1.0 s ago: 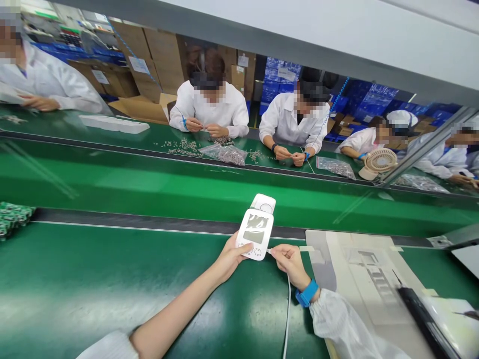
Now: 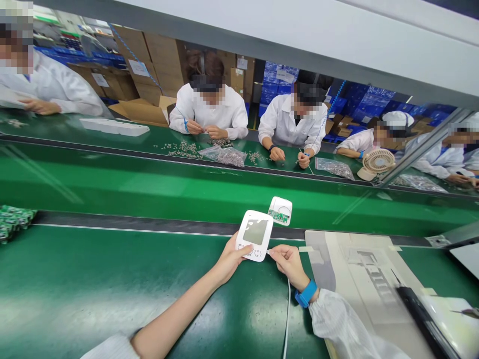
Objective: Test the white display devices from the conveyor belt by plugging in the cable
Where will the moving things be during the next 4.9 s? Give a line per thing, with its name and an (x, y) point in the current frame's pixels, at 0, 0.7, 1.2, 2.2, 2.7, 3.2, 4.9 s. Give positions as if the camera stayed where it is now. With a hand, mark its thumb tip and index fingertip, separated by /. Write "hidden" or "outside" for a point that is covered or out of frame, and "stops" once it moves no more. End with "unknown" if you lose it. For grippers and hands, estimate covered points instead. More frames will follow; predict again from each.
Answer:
white display device: (254, 235) (254, 240) (248, 243) (245, 258) (243, 259) (246, 262) (335, 214)
white display device: (280, 210) (294, 211) (300, 207) (311, 259) (309, 256) (309, 256) (320, 255)
white USB cable: (289, 296) (296, 293) (296, 302) (313, 316) (302, 340) (305, 338) hidden
left hand: (253, 246)/(252, 230) (252, 246)/(252, 231) (253, 248)/(254, 231) (263, 289)/(257, 263) (267, 300)/(259, 278) (265, 300)/(257, 279) (355, 292)/(328, 254)
right hand: (270, 252)/(269, 256) (287, 213)/(305, 202) (295, 208)/(322, 199) (316, 263)/(309, 253) (301, 310)/(291, 308) (303, 307)/(298, 312) unknown

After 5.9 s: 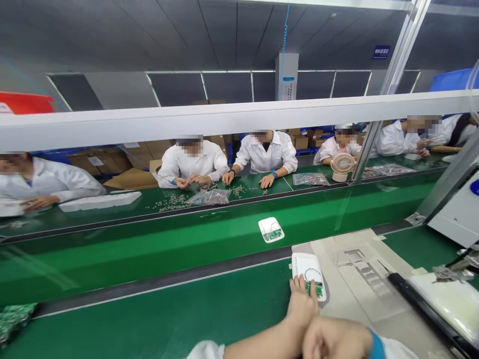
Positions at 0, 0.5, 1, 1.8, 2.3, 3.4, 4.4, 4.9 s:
white display device: (309, 276) (308, 279) (300, 281) (263, 254) (233, 257) (238, 273) (236, 277) (237, 254)
white USB cable: hidden (346, 311) (342, 335) (307, 323) (284, 334) (264, 290) (263, 294) (291, 327)
left hand: (314, 303)/(314, 288) (326, 315)/(314, 286) (315, 315)/(304, 288) (260, 261)/(260, 256) (222, 267)/(228, 254) (224, 291)/(223, 277) (216, 298)/(212, 282) (229, 266)/(232, 257)

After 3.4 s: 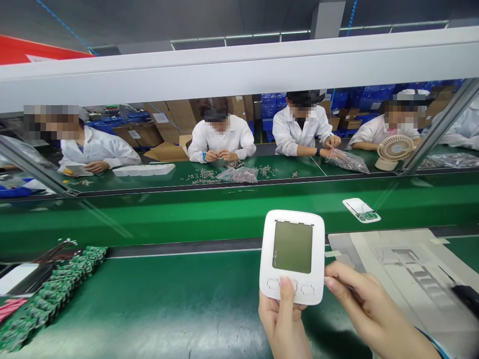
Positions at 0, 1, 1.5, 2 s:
white display device: (293, 256) (293, 260) (286, 235) (234, 210)
white USB cable: (329, 281) (332, 287) (363, 327) (331, 296)
left hand: (287, 275)/(273, 256) (282, 282)/(262, 259) (282, 247)/(279, 237) (233, 218)/(231, 217)
right hand: (328, 285)/(320, 291) (337, 291)/(330, 252) (318, 259)/(310, 230) (301, 264)/(287, 255)

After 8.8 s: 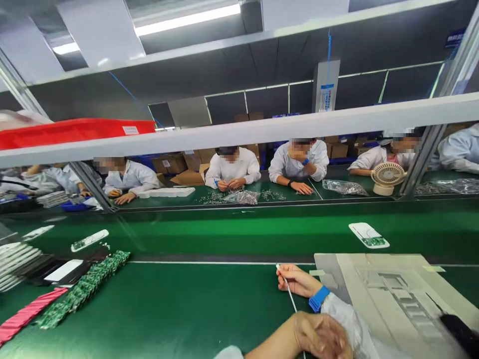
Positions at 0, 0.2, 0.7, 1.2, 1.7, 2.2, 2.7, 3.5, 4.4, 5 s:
white USB cable: (293, 302) (292, 304) (303, 312) (298, 298) (293, 287) (294, 290) (292, 287) (293, 281) (282, 294) (284, 292)
left hand: (327, 358)/(335, 352) outside/(317, 356) (285, 293)/(284, 292) (267, 270)/(269, 254) (266, 265)/(266, 251) (266, 266)/(265, 253) (265, 267)/(264, 255) (268, 277)/(270, 261) (254, 273)/(260, 262) (261, 268)/(260, 275)
right hand: (280, 272)/(278, 275) (281, 268)/(280, 272) (289, 261)/(292, 266) (289, 263)/(292, 266) (287, 264)/(288, 265) (284, 264)/(288, 267) (284, 266)/(288, 268) (284, 264)/(289, 269) (271, 260)/(275, 266) (271, 261)/(276, 268)

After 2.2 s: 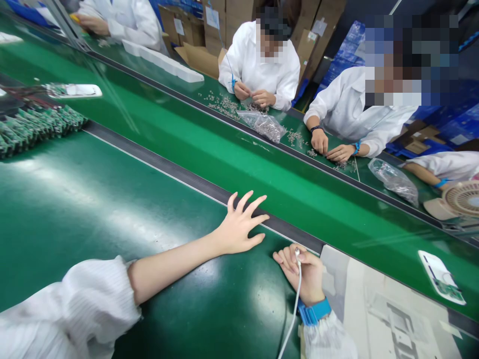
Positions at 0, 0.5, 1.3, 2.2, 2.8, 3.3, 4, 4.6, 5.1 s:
white display device: (75, 91) (75, 91) (75, 91) (75, 91) (75, 91) (75, 91) (140, 123) (152, 127) (163, 122)
white USB cable: (296, 302) (296, 297) (299, 287) (277, 296) (282, 299) (281, 288) (281, 283) (278, 288) (278, 292)
left hand: (263, 235)/(269, 219) (262, 236)/(268, 220) (261, 252)/(274, 234) (247, 241)/(261, 233) (260, 243)/(253, 247) (177, 165)/(180, 144) (136, 133)/(123, 134) (149, 144)/(136, 135) (157, 136)/(156, 126)
right hand: (295, 255)/(299, 263) (294, 257)/(299, 265) (295, 256)/(300, 267) (280, 241)/(282, 254) (279, 244)/(283, 258) (277, 244)/(284, 260) (277, 241)/(283, 255) stops

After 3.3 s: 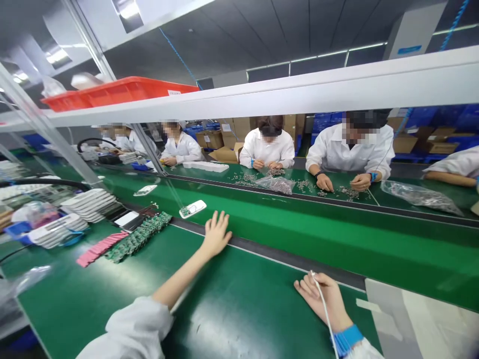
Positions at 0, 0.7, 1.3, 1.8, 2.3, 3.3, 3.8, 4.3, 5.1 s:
white display device: (193, 208) (203, 208) (210, 209) (216, 204) (246, 213) (289, 252) stops
white USB cable: (327, 313) (326, 309) (325, 315) (326, 318) (313, 328) (330, 350) (330, 349) (328, 344) (328, 344)
left hand: (229, 231)/(228, 216) (200, 216)/(192, 219) (207, 221)/(199, 217) (212, 214)/(210, 208) (244, 219)/(248, 216) (290, 278)/(293, 262) stops
right hand: (312, 275)/(321, 287) (311, 273)/(320, 284) (311, 273)/(319, 285) (311, 273)/(319, 285) (304, 273)/(300, 280) (308, 285)/(304, 291) (307, 285)/(304, 292) (305, 286)/(303, 296) (305, 285)/(302, 298)

